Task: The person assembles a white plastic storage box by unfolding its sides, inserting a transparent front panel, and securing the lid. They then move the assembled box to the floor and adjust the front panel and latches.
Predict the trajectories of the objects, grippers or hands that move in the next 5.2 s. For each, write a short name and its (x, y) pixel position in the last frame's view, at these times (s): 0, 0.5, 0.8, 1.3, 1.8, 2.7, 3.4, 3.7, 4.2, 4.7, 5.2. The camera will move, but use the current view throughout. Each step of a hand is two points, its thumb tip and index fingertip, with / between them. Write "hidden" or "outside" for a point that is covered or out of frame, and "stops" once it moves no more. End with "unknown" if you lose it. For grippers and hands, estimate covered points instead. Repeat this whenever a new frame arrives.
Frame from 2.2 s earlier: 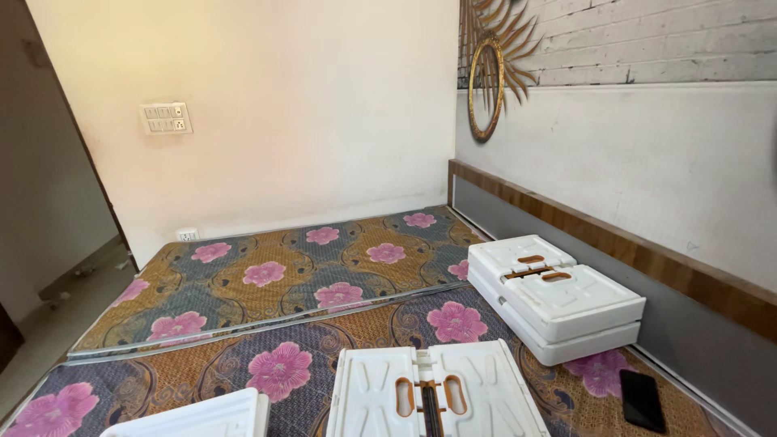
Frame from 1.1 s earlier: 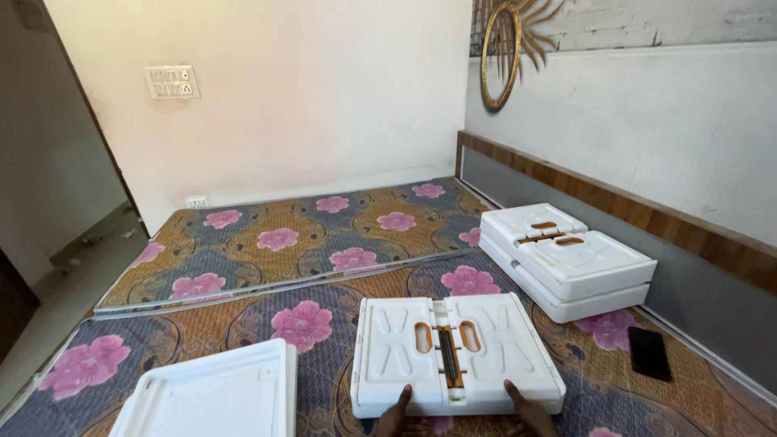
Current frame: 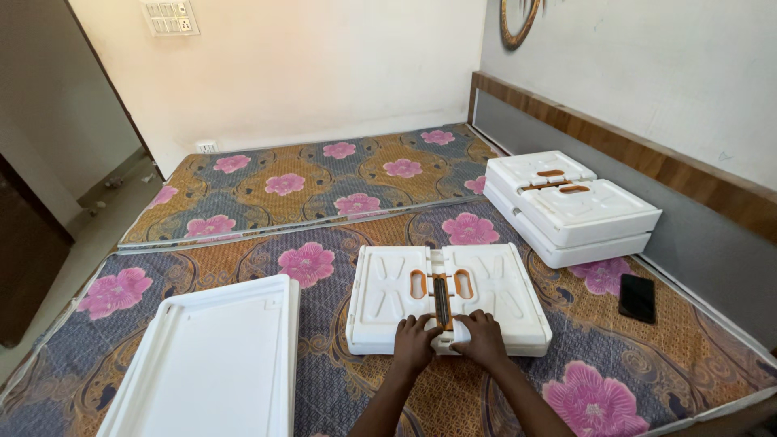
left hand: (431, 354)/(439, 331) (432, 344)/(438, 325) (425, 327)/(423, 305) (396, 304)/(388, 282) (375, 301)/(357, 283) (347, 301)/(327, 287) (346, 302)/(323, 297) (388, 304)/(383, 292) (386, 295)/(396, 277) (412, 296)/(427, 282) (442, 266)/(454, 252)
right hand: (453, 351)/(456, 317) (455, 349)/(459, 319) (467, 336)/(470, 309) (501, 310)/(504, 297) (550, 297)/(552, 289) (583, 294)/(588, 280) (573, 295)/(585, 277) (531, 296)/(546, 276) (507, 302)/(518, 289) (518, 307)/(528, 293) (552, 275)/(558, 260)

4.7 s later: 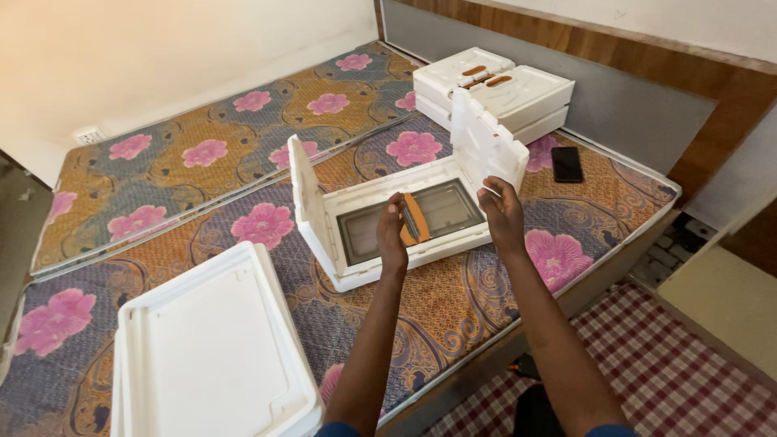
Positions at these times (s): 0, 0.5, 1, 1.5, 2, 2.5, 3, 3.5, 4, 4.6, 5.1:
left hand: (390, 207)/(398, 193) (414, 170)/(418, 157) (396, 66)/(404, 68) outside outside outside outside (269, 2)/(313, 19) (373, 106)/(383, 113) (437, 210)/(417, 215) (427, 265)/(412, 241)
right hand: (482, 192)/(488, 179) (508, 154)/(509, 140) (525, 45)/(520, 41) outside outside outside outside outside (541, 61)/(511, 81) (499, 160)/(485, 176) (455, 210)/(453, 221)

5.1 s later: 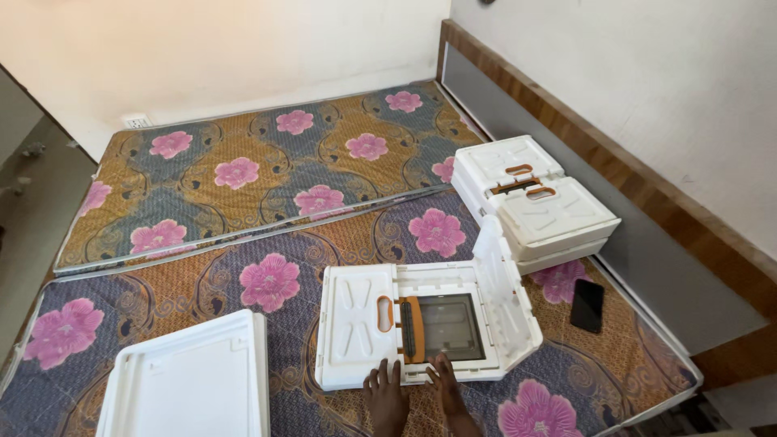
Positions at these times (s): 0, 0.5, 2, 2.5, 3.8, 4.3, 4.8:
white folding plastic storage box: (422, 323) (423, 319) (402, 316) (400, 320) (445, 315) stops
left hand: (404, 396)/(396, 364) (401, 386)/(391, 360) (311, 380)/(286, 368) (325, 339)/(290, 320) (399, 347)/(393, 335) (389, 362)/(385, 353) (398, 360)/(407, 354)
right hand: (442, 357)/(442, 352) (427, 357)/(418, 355) (408, 347)/(415, 333) (417, 330)/(428, 314) (459, 326)/(456, 320) (430, 346)/(427, 353) (442, 329)/(418, 342)

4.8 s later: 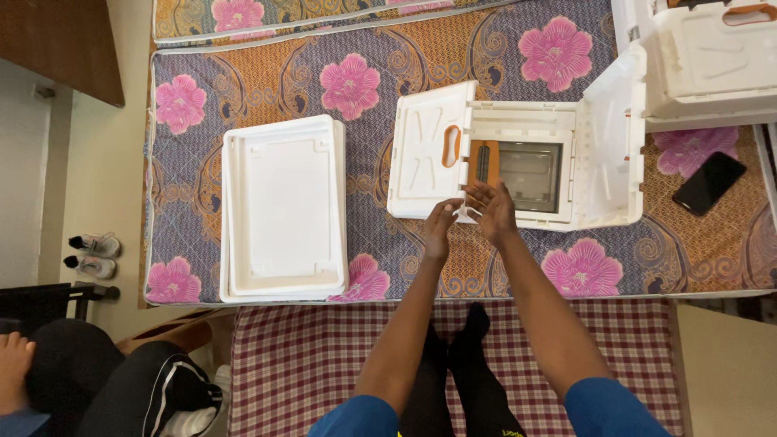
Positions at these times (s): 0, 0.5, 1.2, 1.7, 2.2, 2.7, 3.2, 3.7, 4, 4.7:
white folding plastic storage box: (512, 160) (511, 163) (509, 157) (506, 156) (505, 156) (505, 161) (504, 160) (508, 160) (501, 159) (495, 164)
left hand: (448, 206)/(458, 200) (443, 180)/(436, 167) (424, 169)/(403, 158) (427, 159)/(408, 149) (425, 145)/(411, 135) (442, 131)/(437, 121) (447, 145)/(430, 115) (433, 168)/(413, 135) (418, 187)/(397, 156) (392, 216)/(381, 180)
right hand: (502, 181)/(475, 183) (480, 177)/(444, 179) (513, 168)/(485, 162) (529, 162)/(505, 157) (492, 145)/(498, 136) (472, 154)/(487, 120) (473, 153)/(487, 115) (483, 161)/(492, 132) (484, 184)/(487, 155) (482, 212)/(482, 181)

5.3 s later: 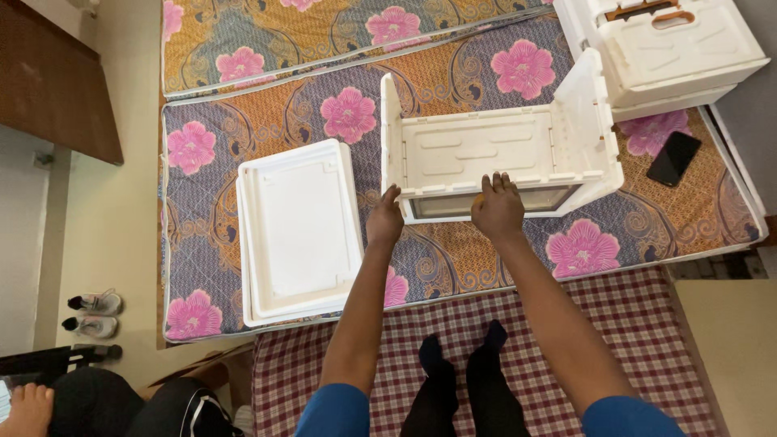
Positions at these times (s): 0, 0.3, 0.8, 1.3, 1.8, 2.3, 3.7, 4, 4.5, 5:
left hand: (396, 204)/(399, 189) (394, 204)/(398, 192) (398, 204)/(402, 193) (394, 208)/(404, 193) (397, 206)/(410, 190) (407, 204)/(411, 181) (522, 201)/(527, 179) (527, 187)/(521, 167) (453, 148)/(464, 151) (444, 130)/(455, 136)
right hand: (482, 202)/(489, 176) (483, 202)/(490, 178) (485, 209)/(493, 182) (488, 210)/(493, 183) (487, 209)/(491, 182) (486, 210)/(488, 182) (607, 192)/(621, 174) (619, 182)/(633, 164) (580, 136)/(584, 130) (553, 114)/(548, 118)

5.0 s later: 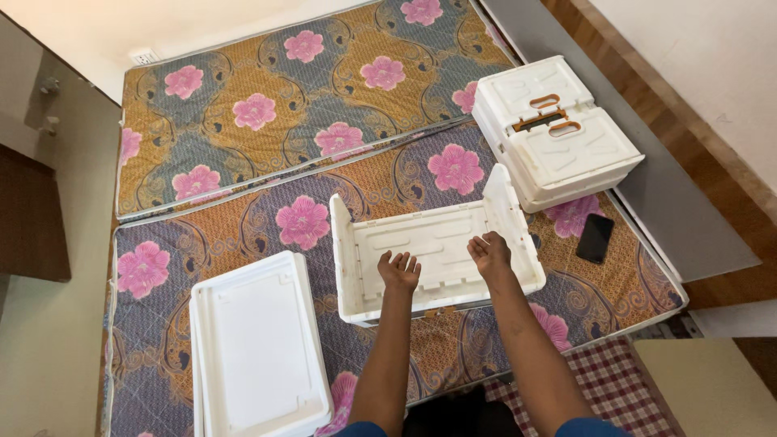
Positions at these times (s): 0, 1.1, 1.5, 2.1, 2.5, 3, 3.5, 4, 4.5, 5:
left hand: (390, 251)/(402, 252) (397, 257)/(398, 267) (399, 257)/(398, 265) (396, 243)/(391, 248) (390, 222)/(386, 228) (367, 222)/(341, 215) (353, 244)/(326, 231) (358, 242)/(331, 228) (410, 226)/(400, 193) (437, 224)/(427, 190)
right hand: (486, 232)/(483, 235) (456, 254)/(456, 268) (458, 257)/(457, 270) (444, 238)/(445, 241) (447, 221)/(451, 213) (425, 223)/(420, 194) (420, 220)/(419, 188) (418, 221)/(420, 186) (446, 208)/(451, 177) (490, 219)/(511, 194)

